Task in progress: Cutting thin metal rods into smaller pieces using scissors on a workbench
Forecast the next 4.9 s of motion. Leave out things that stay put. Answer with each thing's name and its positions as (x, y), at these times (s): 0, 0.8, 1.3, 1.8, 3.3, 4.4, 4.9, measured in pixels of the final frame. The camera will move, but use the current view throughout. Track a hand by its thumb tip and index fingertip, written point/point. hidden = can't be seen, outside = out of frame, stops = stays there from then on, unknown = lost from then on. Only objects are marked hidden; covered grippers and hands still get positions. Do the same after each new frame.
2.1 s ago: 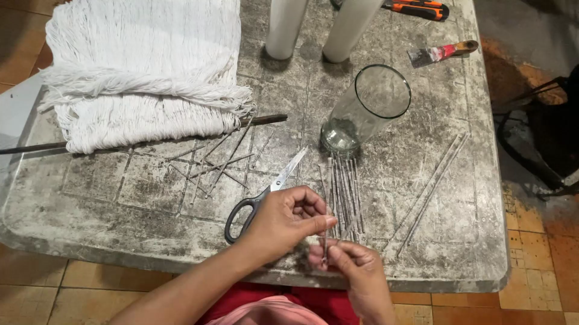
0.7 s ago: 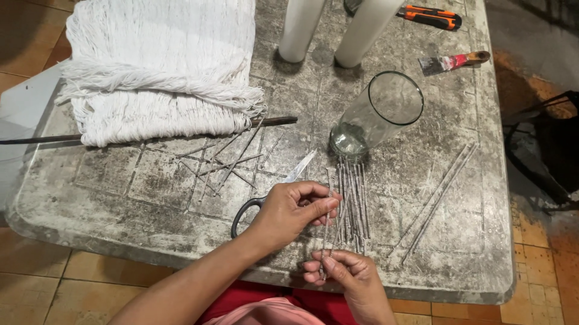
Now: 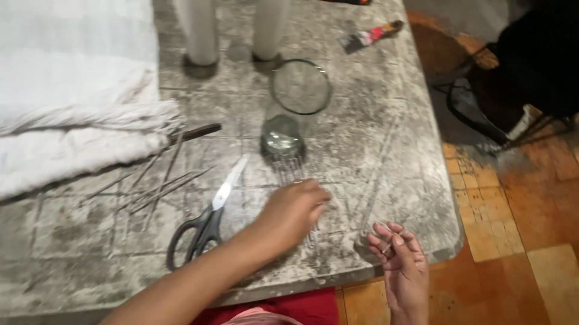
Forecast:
black-handled scissors: (216, 206) (216, 206) (216, 206) (216, 206) (216, 206) (212, 247) (222, 235)
long thin gray rod: (377, 181) (358, 157) (356, 150) (366, 143) (248, 193) (267, 164) (248, 191)
short gray measuring rod: (387, 246) (345, 237) (331, 236) (342, 235) (299, 251) (306, 207) (291, 216)
left hand: (325, 211)/(330, 205) (354, 191)/(369, 181) (346, 199)/(348, 155) (340, 274)/(349, 217) (263, 211)/(255, 222) (197, 294)/(209, 275) (206, 280)/(224, 268)
right hand: (398, 237)/(392, 229) (350, 242)/(333, 232) (327, 245)/(314, 236) (333, 248)/(325, 236) (318, 289)/(302, 278) (313, 233)/(317, 210) (315, 243)/(305, 220)

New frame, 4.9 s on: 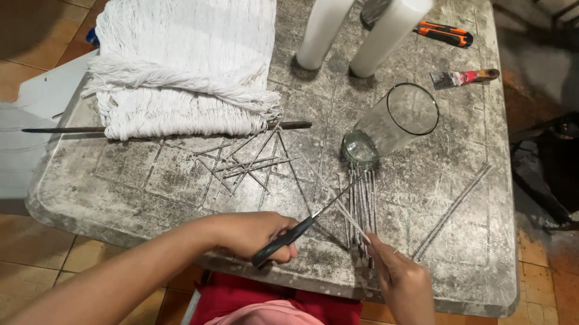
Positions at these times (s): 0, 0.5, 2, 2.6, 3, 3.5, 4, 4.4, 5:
black-handled scissors: (308, 222) (310, 223) (286, 203) stops
long thin gray rod: (327, 190) (334, 196) (318, 146) (318, 146) (311, 139) (366, 188) (356, 196) (351, 193) (365, 210)
short gray measuring rod: (355, 226) (358, 227) (367, 257) (398, 265) (384, 260) (345, 240) (349, 253) (352, 248) (350, 245)
short gray rod piece: hidden hidden (366, 240) (363, 214) (352, 204) stops
left hand: (284, 257)/(295, 252) (295, 261)/(291, 258) (381, 237)/(380, 223) (374, 214)/(374, 217) (293, 170)/(303, 152) (355, 227)/(360, 221) (352, 214)/(356, 208) (353, 206)/(353, 202) (360, 229)/(364, 222)
right hand: (372, 257)/(370, 233) (378, 259)/(373, 234) (368, 262)/(357, 249) (404, 259)/(393, 245) (384, 258)/(374, 251) (344, 251)/(338, 241) (353, 251)/(340, 241) (342, 262)/(343, 247) (355, 253)/(339, 243)

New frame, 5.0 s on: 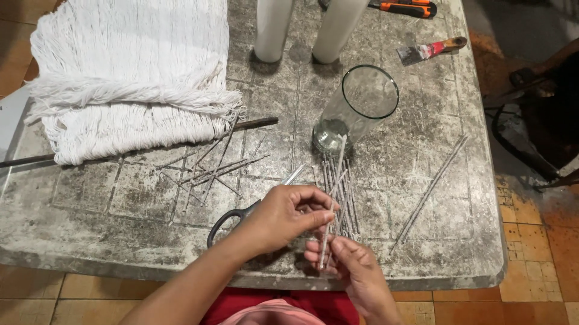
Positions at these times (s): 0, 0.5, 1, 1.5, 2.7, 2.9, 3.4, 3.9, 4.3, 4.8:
black-handled scissors: (261, 203) (261, 203) (261, 203) (261, 203) (261, 203) (261, 203) (261, 203) (243, 222) (205, 234) (208, 222)
long thin gray rod: (333, 200) (338, 203) (345, 201) (343, 200) (295, 218) (294, 218) (297, 199) (309, 186) (298, 176) (279, 190)
short gray measuring rod: (326, 237) (329, 237) (335, 240) (335, 239) (309, 237) (308, 237) (313, 225) (313, 199) (314, 194) (299, 193)
left hand: (330, 220)/(334, 212) (336, 216)/(337, 208) (331, 275)/(337, 220) (334, 273)/(337, 217) (285, 205)/(288, 197) (285, 204)/(287, 196) (289, 186)/(277, 185) (217, 247)/(232, 201) (210, 275)/(234, 258) (219, 262)/(224, 249)
right hand: (334, 243)/(318, 235) (326, 248)/(314, 235) (332, 253)/(320, 247) (331, 253)/(318, 246) (319, 270)/(308, 269) (319, 270)/(308, 269) (319, 257)/(308, 257) (319, 209)/(316, 203) (316, 205)/(321, 187) (317, 209)/(309, 200)

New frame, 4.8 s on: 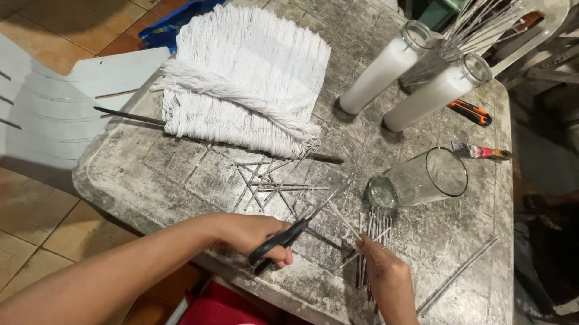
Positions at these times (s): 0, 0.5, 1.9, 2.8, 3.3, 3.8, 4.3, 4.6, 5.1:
black-handled scissors: (302, 224) (296, 222) (284, 205) stops
long thin gray rod: (344, 220) (354, 230) (390, 264) hidden hidden hidden hidden hidden hidden
long thin gray rod: (457, 275) (457, 275) (457, 275) (457, 275) (457, 275) (457, 274) (474, 242) (483, 242) (480, 223)
short gray measuring rod: (352, 229) (360, 236) (389, 275) (434, 310) outside outside (435, 300) (440, 300) (445, 296)
short gray rod piece: (366, 246) (366, 246) (366, 246) (380, 235) hidden hidden hidden hidden hidden
left hand: (291, 262)/(290, 253) (299, 254)/(297, 261) (401, 232)/(400, 226) (400, 251)/(402, 229) (431, 271)/(434, 264) (470, 289)/(465, 263) (485, 277)/(486, 268) (486, 283)/(504, 248) outside/(482, 276)
right hand: (365, 249)/(360, 239) (369, 249)/(365, 237) (385, 286)/(371, 277) (440, 310)/(421, 297) outside/(480, 323) outside (437, 313)/(415, 291) (435, 306)/(420, 294) (428, 306)/(415, 294)

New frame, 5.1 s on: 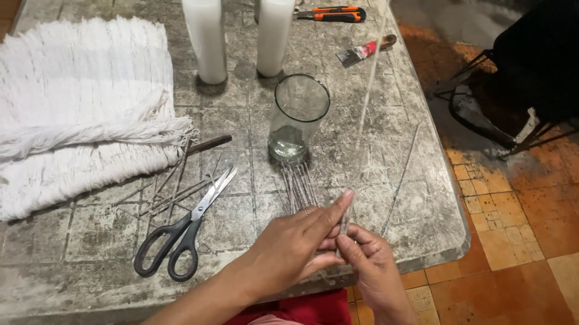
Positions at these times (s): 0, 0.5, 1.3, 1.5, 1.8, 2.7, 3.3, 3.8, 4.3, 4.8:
black-handled scissors: (196, 213) (196, 213) (196, 213) (196, 213) (196, 213) (196, 222) (221, 242) (232, 226) (232, 227) (223, 208)
long thin gray rod: (361, 131) (254, 162) (246, 199) (248, 199) (251, 201) (266, 170) (258, 185) (260, 191) (262, 196) (208, 154)
short gray measuring rod: (344, 226) (302, 239) (284, 253) (286, 250) (287, 248) (279, 209) (277, 211) (283, 217) (294, 214) (300, 224)
left hand: (342, 265)/(349, 196) (242, 205)/(273, 179) (247, 226)/(240, 234) (245, 222)/(232, 234) (249, 218)/(233, 233) (168, 272)/(170, 229) (199, 299)/(193, 300) (195, 282)/(197, 273) (188, 287)/(198, 274) (206, 245)/(195, 233)
right hand: (341, 240)/(328, 234) (310, 270)/(298, 269) (310, 281)/(296, 281) (313, 278)/(298, 276) (314, 278)/(298, 274) (289, 240)/(286, 225) (290, 242)/(290, 230) (297, 244)/(294, 229) (310, 238)/(303, 222) (301, 241)/(290, 240)

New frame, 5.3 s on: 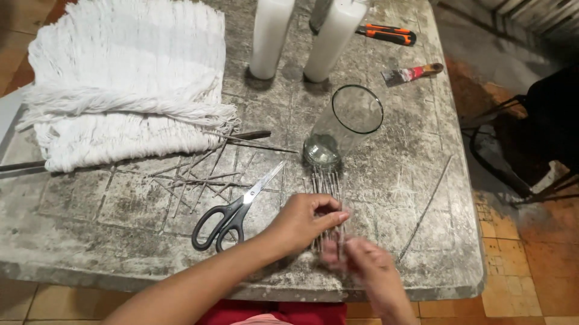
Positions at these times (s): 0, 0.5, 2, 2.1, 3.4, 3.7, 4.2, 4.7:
long thin gray rod: (249, 143) (257, 151) (306, 192) (306, 192) (309, 187) (307, 188) (276, 214) (273, 220)
short gray measuring rod: (341, 246) (359, 236) (297, 228) (299, 228) (302, 225) (300, 227) (282, 239) (281, 244)
short gray rod piece: (341, 226) (352, 206) stops
left hand: (343, 218)/(345, 220) (258, 149)/(261, 146) (297, 204)/(301, 180) (300, 211)/(300, 173) (304, 279)/(306, 200) (299, 267)/(292, 208) (249, 209)/(234, 219) (251, 215)/(245, 221)
right hand: (350, 241)/(329, 248) (360, 233)/(349, 222) (292, 245)/(280, 239) (296, 242)/(283, 237) (303, 243)/(294, 236) (293, 247)/(282, 241) (303, 276)/(290, 270) (302, 277)/(288, 275)

